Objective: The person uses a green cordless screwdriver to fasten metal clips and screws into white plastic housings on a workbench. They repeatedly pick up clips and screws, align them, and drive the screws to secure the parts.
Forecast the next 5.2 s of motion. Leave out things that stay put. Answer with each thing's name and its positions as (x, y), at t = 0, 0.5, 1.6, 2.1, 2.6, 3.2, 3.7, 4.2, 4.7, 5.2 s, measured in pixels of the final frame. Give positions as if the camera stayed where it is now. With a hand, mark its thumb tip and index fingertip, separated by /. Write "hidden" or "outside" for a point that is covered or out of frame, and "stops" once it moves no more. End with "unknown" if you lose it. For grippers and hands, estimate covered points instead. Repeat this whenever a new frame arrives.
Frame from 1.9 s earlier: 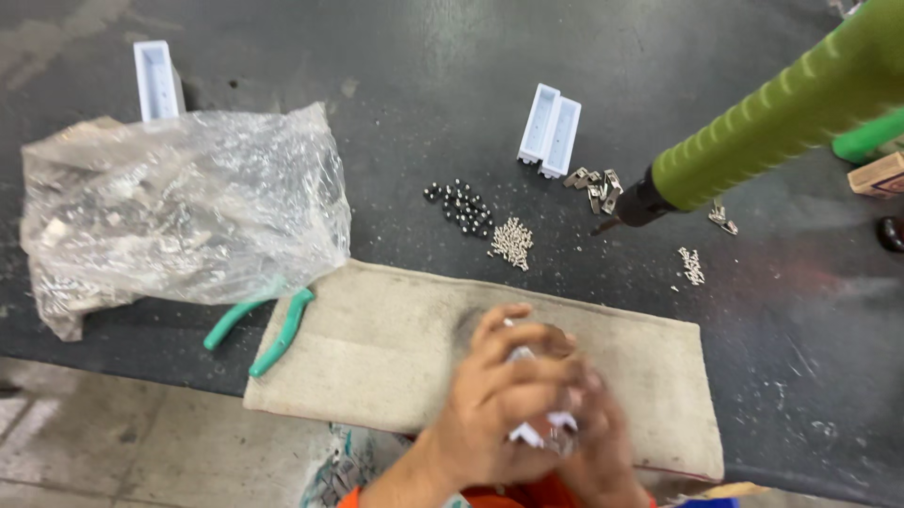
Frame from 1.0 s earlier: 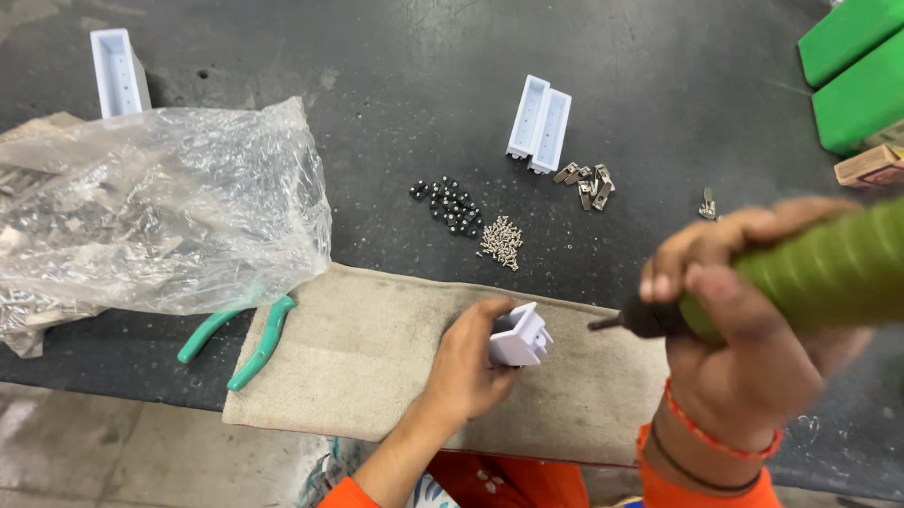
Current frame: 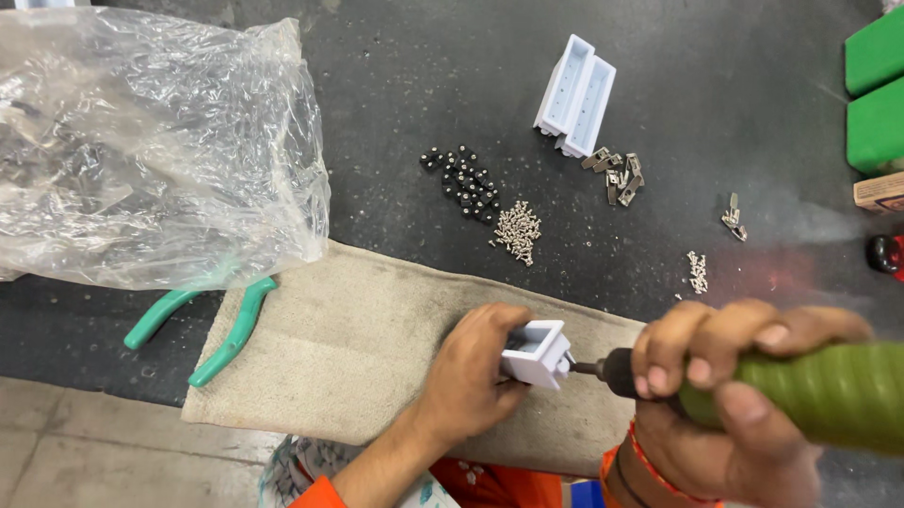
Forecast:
green electric screwdriver: (791, 388) (848, 442) outside stops
white plastic housing: (535, 354) (565, 376) (512, 328) (495, 321) (489, 318) (492, 317) (483, 321) (485, 325) (483, 330) (489, 338)
metal clip: hidden hidden hidden hidden (575, 203) (570, 217) (567, 219) (565, 227) (516, 346) (510, 342)
left hand: (526, 372)/(525, 317) (545, 390)/(556, 333) (517, 358)/(516, 284) (505, 348)/(501, 281) (517, 338)/(495, 279) (507, 333)/(498, 275) (521, 334)/(492, 283) (522, 341)/(494, 288) (507, 355)/(492, 292) (508, 357)/(509, 276)
right hand: (746, 404)/(774, 358) outside (679, 152)/(666, 148) (559, 203)/(564, 195) (572, 189)/(577, 185) (581, 219)/(594, 205) (582, 229)/(584, 214) (570, 240)/(574, 219) (520, 374)/(541, 336) (509, 362)/(530, 331)

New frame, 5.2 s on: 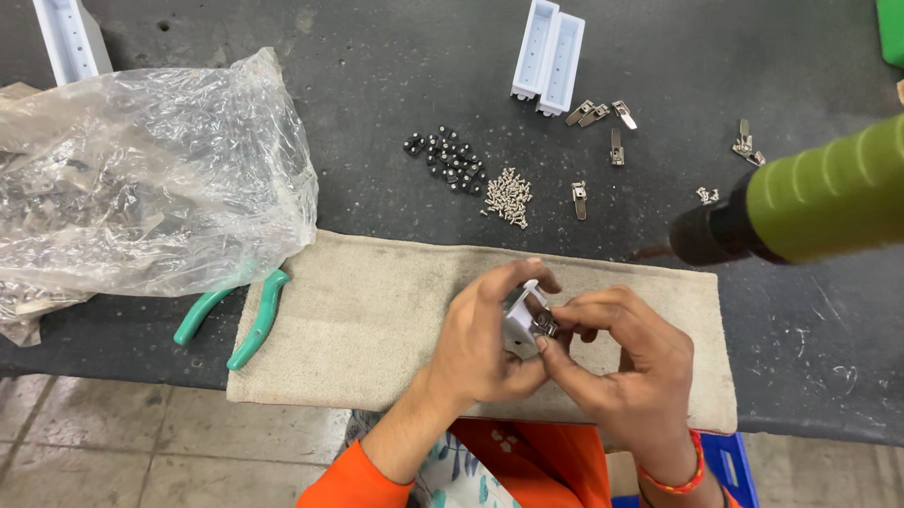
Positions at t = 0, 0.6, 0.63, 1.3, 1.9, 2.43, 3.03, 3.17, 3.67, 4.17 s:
metal clip: (544, 323) (538, 330) (538, 331) (535, 326) (537, 333) (540, 331) (529, 336) (532, 334) (540, 330) (546, 321)
small silver screw: hidden hidden hidden hidden (521, 228) (534, 234) (534, 328) (536, 329) (543, 323) hidden
left hand: (546, 338)/(531, 261) (574, 339)/(536, 274) (573, 339)/(537, 274) (564, 330)/(539, 282) (574, 338)/(536, 280) (574, 333)/(539, 276) (567, 347)/(536, 278) (571, 346)/(538, 280) (574, 343)/(541, 277) (578, 328)/(542, 270)
right hand: (547, 343)/(561, 310) (541, 348)/(553, 319) (540, 348)/(553, 320) (603, 251)/(600, 235) (523, 232)/(530, 225) (537, 237)/(540, 230) (555, 351)/(550, 323) (555, 346)/(547, 320) (562, 333)/(565, 314) (796, 259)/(820, 251)

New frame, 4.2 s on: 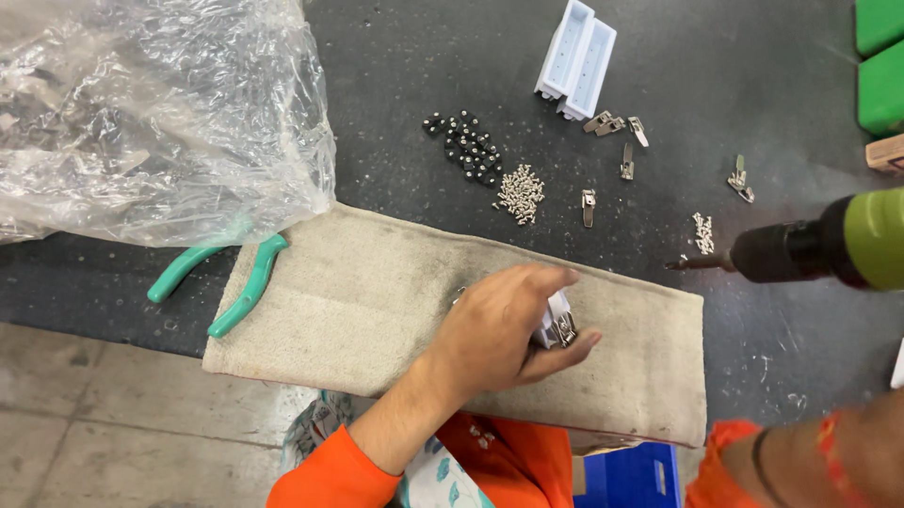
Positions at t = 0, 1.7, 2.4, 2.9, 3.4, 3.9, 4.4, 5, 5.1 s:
green electric screwdriver: (869, 240) hidden outside outside outside outside outside (854, 248) (802, 277)
white plastic housing: (551, 320) (531, 345) (486, 335) (795, 328) outside (901, 350) stops
white plastic housing: (564, 49) (564, 49) (564, 49) (564, 49) (564, 49) outside (442, 278) (462, 312) (462, 312)
metal clip: (565, 329) (598, 383) (494, 353) hidden hidden hidden hidden hidden hidden
left hand: (597, 340)/(567, 277) (630, 396)/(600, 334) (527, 358)/(512, 291) (445, 221)/(405, 152) unknown

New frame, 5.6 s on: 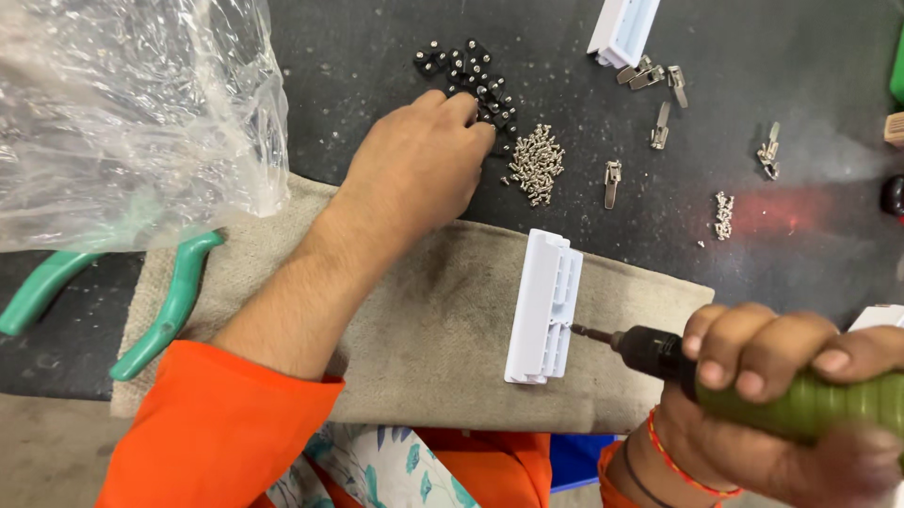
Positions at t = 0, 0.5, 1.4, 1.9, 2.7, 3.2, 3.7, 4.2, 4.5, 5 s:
green electric screwdriver: (805, 398) (768, 400) (755, 373) (779, 386) (783, 403) (753, 374) (728, 350) (707, 330) (827, 387) (811, 375)
white plastic housing: (544, 308) (544, 308) (544, 308) (544, 308) (536, 309) (551, 291) (539, 256) (539, 290) (539, 301) (538, 303)
left hand: (464, 158)/(467, 148) (445, 148)/(443, 147) (434, 141)/(442, 128) (415, 161)/(421, 145) (532, 319)/(541, 299) (533, 330)/(554, 306) (532, 292)/(540, 278) (535, 315)/(543, 294) (541, 323)/(544, 305) (543, 329)/(540, 314)
right hand: (886, 448)/(811, 378) (820, 433)/(791, 367) (809, 402)/(769, 350) (862, 420)/(811, 375) (836, 437)/(793, 387) unknown

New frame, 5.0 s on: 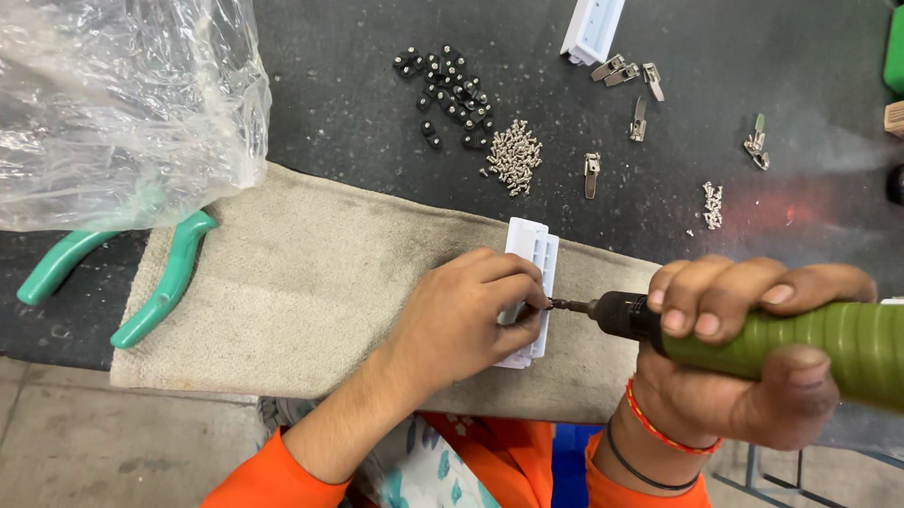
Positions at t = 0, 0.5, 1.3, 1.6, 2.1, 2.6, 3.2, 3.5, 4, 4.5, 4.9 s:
green electric screwdriver: (777, 343) (767, 330) (748, 330) (732, 322) (729, 303) (812, 266) (851, 332) (833, 293) outside outside outside
white plastic housing: (527, 292) (527, 288) (531, 285) (529, 283) (527, 281) (515, 279) (467, 291) (491, 266) (519, 276) (536, 306) (550, 321)
small black plastic piece: (542, 303) (540, 299) (525, 295) (525, 295) (525, 295) (525, 295) (495, 281) hidden hidden hidden hidden
left hand: (536, 320)/(533, 306) (538, 327)/(534, 311) (533, 378)/(540, 223) (535, 378)/(540, 224) (530, 374)/(537, 222) (519, 360)/(515, 208) (456, 308)/(443, 267) (504, 279)/(491, 189) (547, 283)/(529, 231) (552, 313)/(547, 260) (561, 318)/(558, 277)
right hand: (821, 364)/(770, 315) (743, 337)/(745, 314) (787, 336)/(770, 306) (778, 336)/(763, 311) (711, 303)/(726, 271) (655, 244)/(668, 228) (843, 266)/(814, 236) (837, 216)/(793, 188) outside/(879, 289) outside/(847, 339) (862, 428)/(851, 346)

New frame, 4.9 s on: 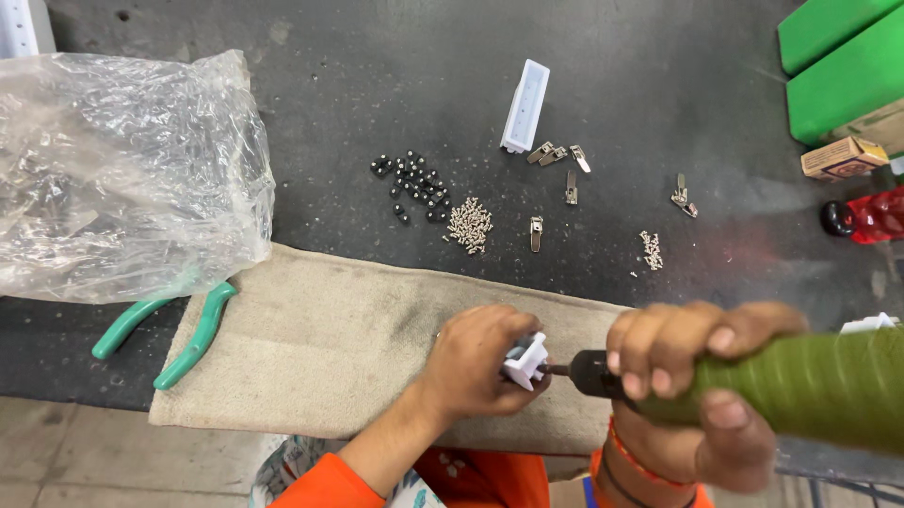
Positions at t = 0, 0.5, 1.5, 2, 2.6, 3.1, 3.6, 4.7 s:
green electric screwdriver: (777, 384) (837, 242) (739, 110) stops
white plastic housing: (525, 361) (499, 347) (453, 333) (452, 330) (478, 337) (485, 341) (486, 342) (486, 358)
metal clip: (535, 233) (535, 233) (522, 207) (511, 218) (498, 233) (517, 285) (529, 304) (500, 356)
left hand: (542, 363)/(532, 325) (534, 360)/(508, 312) (489, 340)/(465, 291) (489, 339)/(466, 288) (513, 343)/(492, 296) (520, 349)/(497, 298) (523, 350)/(493, 297) (508, 370)/(512, 307)
right hand: (738, 406)/(728, 347) (721, 234)/(640, 212) (506, 210)/(523, 193) (523, 194)/(530, 158) (508, 238)/(514, 215) (519, 286)/(525, 288) (541, 325)/(546, 302) (502, 379)/(521, 353)

